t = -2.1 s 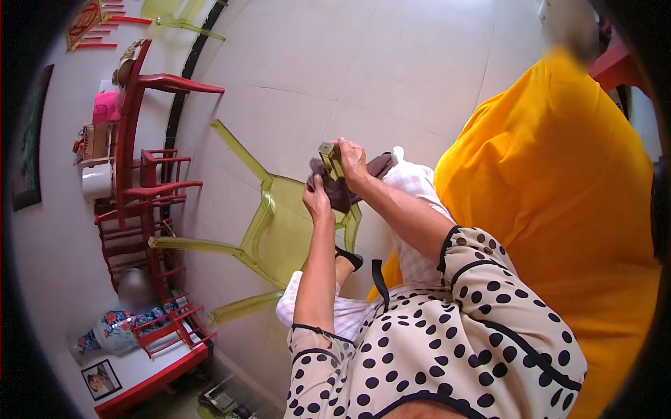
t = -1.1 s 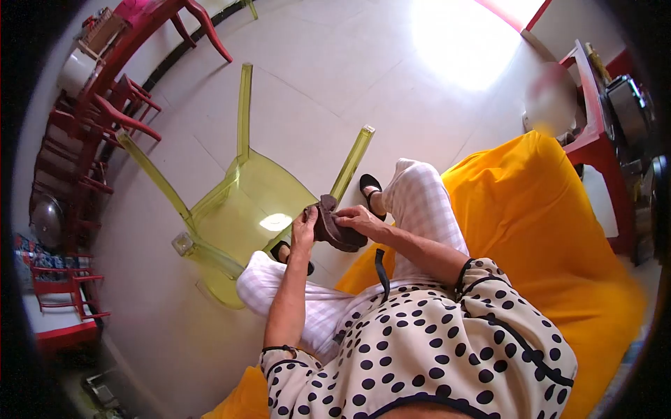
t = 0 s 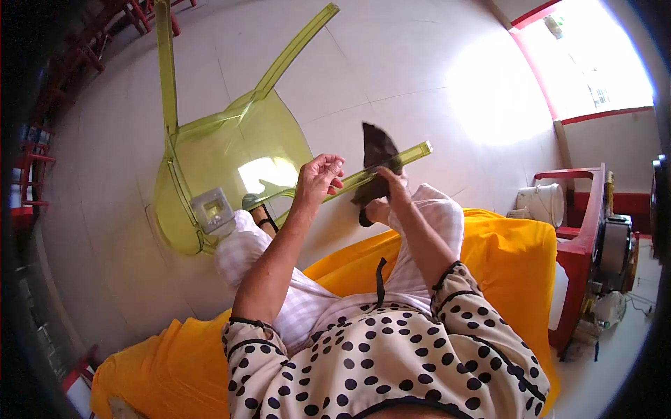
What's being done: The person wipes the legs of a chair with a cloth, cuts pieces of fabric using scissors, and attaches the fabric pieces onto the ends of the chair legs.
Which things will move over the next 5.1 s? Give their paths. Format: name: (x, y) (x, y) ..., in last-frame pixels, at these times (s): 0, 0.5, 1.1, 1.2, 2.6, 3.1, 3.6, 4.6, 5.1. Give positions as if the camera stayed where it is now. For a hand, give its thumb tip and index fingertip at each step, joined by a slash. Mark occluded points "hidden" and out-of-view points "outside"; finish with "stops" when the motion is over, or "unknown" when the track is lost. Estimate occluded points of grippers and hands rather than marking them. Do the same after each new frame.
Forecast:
translucent green plastic chair: (236, 162) (238, 162) (229, 164) (231, 164) (250, 165) (262, 165) (255, 158) (217, 175) (211, 169)
dark brown cloth: (377, 162) (355, 206) (374, 178) (371, 182) (422, 158) (420, 164) (400, 179) (356, 262) (375, 215)
left hand: (341, 161)/(342, 163) (336, 164)/(337, 166) (331, 161)/(333, 163) (331, 160)/(335, 162) (291, 257)/(252, 261) (291, 167)/(280, 163) (288, 173)/(280, 158) (127, 236)/(112, 228) (129, 238)/(113, 227)
right hand: (380, 169)/(384, 162) (358, 197)/(358, 191) (377, 189)/(376, 181) (375, 192)/(375, 182) (428, 136)/(426, 132) (427, 146)/(427, 140) (399, 173)/(399, 171) (351, 251)/(344, 252) (390, 195)/(378, 193)

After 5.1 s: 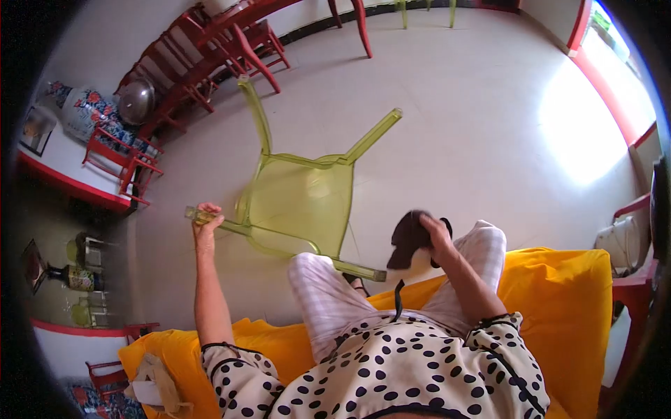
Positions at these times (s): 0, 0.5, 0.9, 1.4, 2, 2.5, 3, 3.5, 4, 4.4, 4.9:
translucent green plastic chair: (300, 201) (274, 201) (280, 187) (319, 176) (362, 163) (344, 152) (343, 165) (342, 185) (344, 200) (333, 194) (327, 200)
dark brown cloth: (409, 236) (412, 117) (394, 141) (439, 129) (501, 205) (463, 222) (395, 261) (397, 282) (461, 240) (421, 252) (366, 278)
left hand: (222, 218)/(214, 208) (220, 216)/(210, 210) (223, 211)/(214, 212) (230, 128)/(221, 122) (276, 88)/(269, 76) (244, 117)/(239, 108) (359, 214)/(367, 225) (373, 273)/(381, 274) (367, 285)/(379, 287) (351, 274)/(374, 284) (352, 274)/(373, 275)
right hand: (420, 218)/(414, 219) (401, 101)/(401, 97) (398, 123)/(401, 113) (449, 119)/(453, 111) (497, 195)/(505, 192) (434, 232)/(438, 220) (401, 255)/(407, 244) (399, 282)/(398, 273) (476, 239)/(471, 225) (425, 254)/(423, 239) (376, 288)/(366, 279)

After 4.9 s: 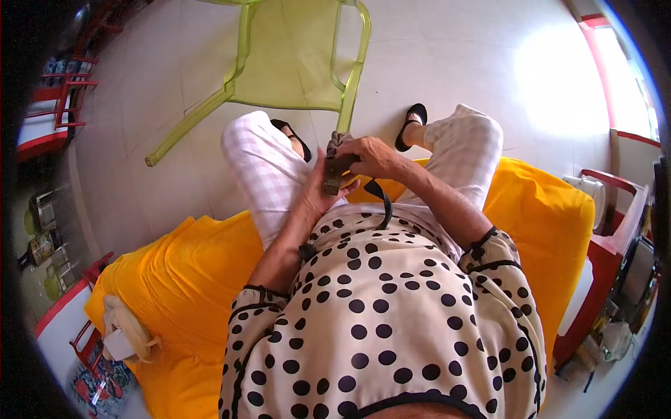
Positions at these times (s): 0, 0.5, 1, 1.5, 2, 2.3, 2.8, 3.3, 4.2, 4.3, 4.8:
translucent green plastic chair: (291, 54) (326, 50) (337, 59) (283, 53) (272, 62) (279, 62) (270, 63) (272, 61) (329, 40) (326, 38) (318, 46)
dark brown cloth: (339, 155) (313, 154) (311, 146) (320, 145) (332, 143) (332, 141) (342, 142) (352, 124) stops
black scissors: hidden hidden (629, 294) (620, 261) (602, 219) (583, 188) (379, 168) (374, 178) (377, 125) (372, 129) (357, 140)
left hand: (319, 149)/(345, 153) (341, 185)/(342, 159) (345, 143)/(355, 142) (307, 151)/(318, 151) (312, 149)/(322, 148) (312, 147)/(323, 145) (319, 146)/(329, 145) (321, 146)/(334, 152) (324, 155)/(341, 162) (321, 160)/(339, 168) (323, 158)/(338, 171)
right hand: (352, 168)/(339, 156) (340, 179)/(326, 156) (629, 222)/(637, 221) (612, 217)/(618, 214) (611, 234)/(620, 233) (576, 187)/(587, 164) (399, 172)/(381, 150) (386, 180)/(375, 168) (372, 133)/(376, 134) (368, 137)/(372, 136) (355, 144)/(362, 138)

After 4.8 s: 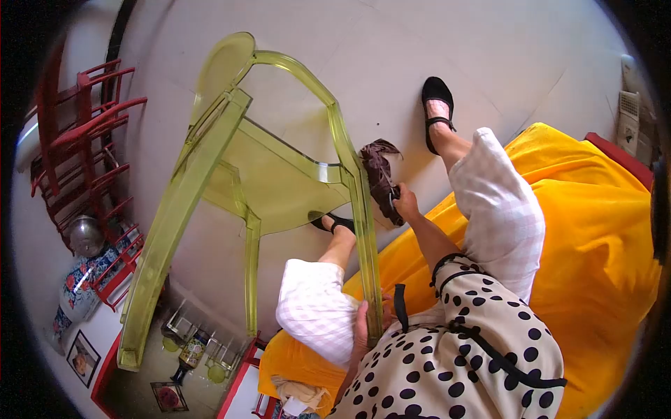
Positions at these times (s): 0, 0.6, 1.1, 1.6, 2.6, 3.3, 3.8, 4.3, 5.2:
translucent green plastic chair: (275, 173) (259, 230) (260, 301) (256, 263) (262, 269) (264, 271) (263, 267) (260, 274) (257, 271)
dark brown cloth: (381, 180) (362, 206) (336, 322) (362, 277) (354, 281) (351, 287) (344, 277) (353, 290) (369, 296)
black scissors: (394, 192) (357, 218) (370, 359) (386, 357) (374, 342) (377, 336) (345, 333) (367, 334) (360, 350)
left hand: (361, 302)/(381, 298) (359, 304)/(378, 297) (345, 322)/(366, 310) (364, 288)/(377, 276) (356, 295)/(369, 282) (354, 304)/(379, 287) (352, 297)/(383, 280) (353, 303)/(377, 291) (352, 306)/(381, 288)
right hand: (394, 200)/(397, 187) (356, 207)/(352, 196) (371, 351)/(358, 343) (411, 333)/(386, 331) (396, 335)/(378, 331) (389, 329)/(380, 324) (353, 306)/(353, 305) (376, 322)/(369, 322) (364, 334)/(360, 330)

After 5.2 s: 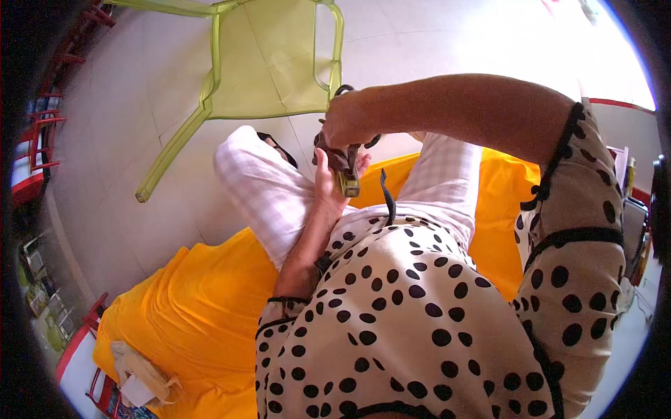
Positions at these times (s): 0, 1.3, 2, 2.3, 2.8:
translucent green plastic chair: (267, 61) (303, 55) (308, 58) (281, 58) (290, 63)
dark brown cloth: (333, 152) (339, 154) (351, 157) (334, 154) (330, 152)
black scissors: (352, 145) (365, 136) (376, 141) (373, 152) (380, 166)
left hand: (317, 149)/(350, 145) (360, 177)/(352, 151) (363, 171)/(369, 159) (344, 160)/(354, 158) (321, 154)/(323, 146)
right hand: (356, 136)/(352, 133) (362, 165)/(362, 161) (371, 163)/(374, 161) (373, 166)/(376, 165) (394, 162)/(383, 160)

